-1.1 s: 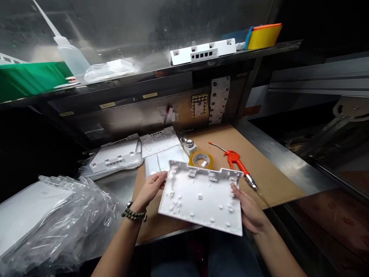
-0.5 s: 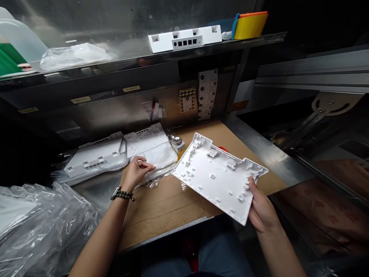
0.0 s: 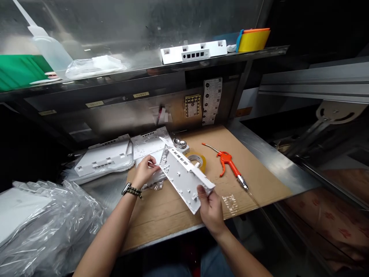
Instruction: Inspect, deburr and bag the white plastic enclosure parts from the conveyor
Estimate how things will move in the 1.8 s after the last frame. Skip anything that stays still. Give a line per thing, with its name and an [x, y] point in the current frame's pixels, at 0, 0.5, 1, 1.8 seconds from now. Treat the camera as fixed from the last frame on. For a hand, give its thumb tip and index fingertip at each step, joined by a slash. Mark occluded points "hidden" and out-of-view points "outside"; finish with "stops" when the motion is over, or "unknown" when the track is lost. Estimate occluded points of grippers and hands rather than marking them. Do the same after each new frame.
white plastic enclosure cover: [184, 176] [185, 175] [184, 176] [207, 182]
clear plastic bag: [152, 169] [153, 164] [156, 170] [210, 186]
left hand: [161, 167]/[155, 164] [147, 155]/[153, 154] [159, 160]/[168, 145] [236, 223]/[260, 181]
right hand: [198, 186]/[193, 184] [193, 186]/[188, 182] [195, 200]/[196, 182] [247, 205]/[231, 195]

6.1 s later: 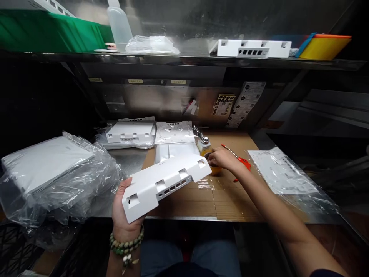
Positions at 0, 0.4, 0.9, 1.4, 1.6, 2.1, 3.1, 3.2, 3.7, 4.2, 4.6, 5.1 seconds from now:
white plastic enclosure cover: [166, 182] [163, 183] [160, 185] [164, 185] [166, 184] [168, 183] [178, 190] [181, 188] [183, 188] [193, 185] [184, 178] [178, 174]
small white wiping pad: [206, 169] [199, 174] [186, 179] [173, 192] [170, 197] [170, 199] [226, 174] [228, 174] [231, 170] [236, 172] [233, 175] [164, 209]
left hand: [134, 182]/[144, 170] [134, 184]/[137, 169] [134, 186]/[136, 170] [140, 187]/[143, 170] [141, 187]/[143, 171] [142, 186]/[146, 169] [123, 186]/[148, 166] [137, 182]/[154, 171] [165, 197]/[167, 191] [139, 198]/[166, 178] [154, 170]/[168, 159] [165, 165]/[177, 157]
right hand: [210, 160]/[210, 160] [201, 180]/[201, 170] [188, 181]/[186, 177] [175, 198]/[172, 193] [174, 199]/[172, 195] [176, 199]/[173, 195] [228, 173]/[222, 173] [231, 173]/[225, 174] [237, 167]/[230, 170] [243, 169]/[231, 180] [239, 176]/[238, 173] [171, 212]/[167, 207]

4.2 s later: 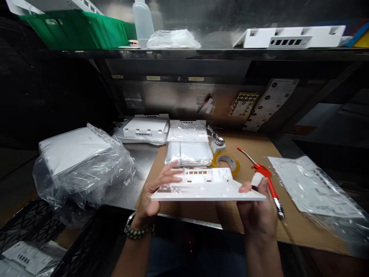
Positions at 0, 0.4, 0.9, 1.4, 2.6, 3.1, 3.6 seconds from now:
white plastic enclosure cover: [206, 188] [195, 179] [190, 174] [186, 173] [174, 179] [186, 196] [191, 193]
small white wiping pad: [257, 179] [253, 183] [174, 209] [174, 208] [231, 184] [232, 155] [235, 157]
left hand: [150, 195]/[177, 177] [166, 167]/[180, 157] [177, 163]/[189, 156] [171, 162]/[183, 155] [142, 172]/[156, 159] [156, 185]/[162, 176] [171, 185]/[179, 164]
right hand: [266, 177]/[250, 187] [260, 184]/[258, 181] [181, 214]/[178, 208] [183, 210]/[179, 207] [237, 187]/[235, 183] [238, 157]/[235, 154] [238, 158]/[236, 158]

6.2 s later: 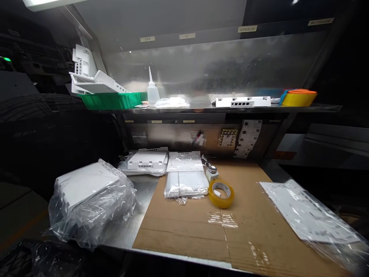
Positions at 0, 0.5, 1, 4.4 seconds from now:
white plastic enclosure cover: hidden hidden [187, 247] [199, 192]
orange air blow gun: hidden [252, 218] [252, 199] [252, 199]
clear plastic bag: hidden hidden [188, 183] [196, 185]

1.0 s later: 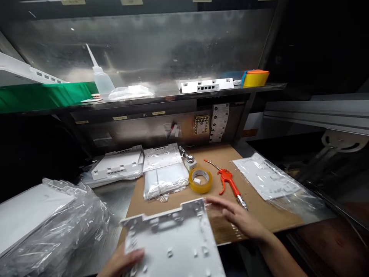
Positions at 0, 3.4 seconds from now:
white plastic enclosure cover: [172, 245] [178, 186]
clear plastic bag: [165, 180] [175, 180]
left hand: [148, 240]/[153, 236] [166, 168]/[166, 164]
right hand: [219, 208]/[208, 201] [199, 177]/[193, 177]

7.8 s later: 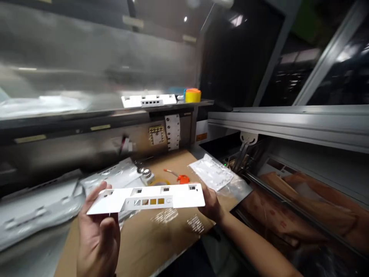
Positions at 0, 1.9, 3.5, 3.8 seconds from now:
white plastic enclosure cover: [147, 199] [139, 257] [81, 259] [80, 257]
small white wiping pad: hidden hidden outside [122, 250]
left hand: [104, 218]/[98, 190] [68, 261]/[99, 236] outside/[43, 273] outside/[23, 268]

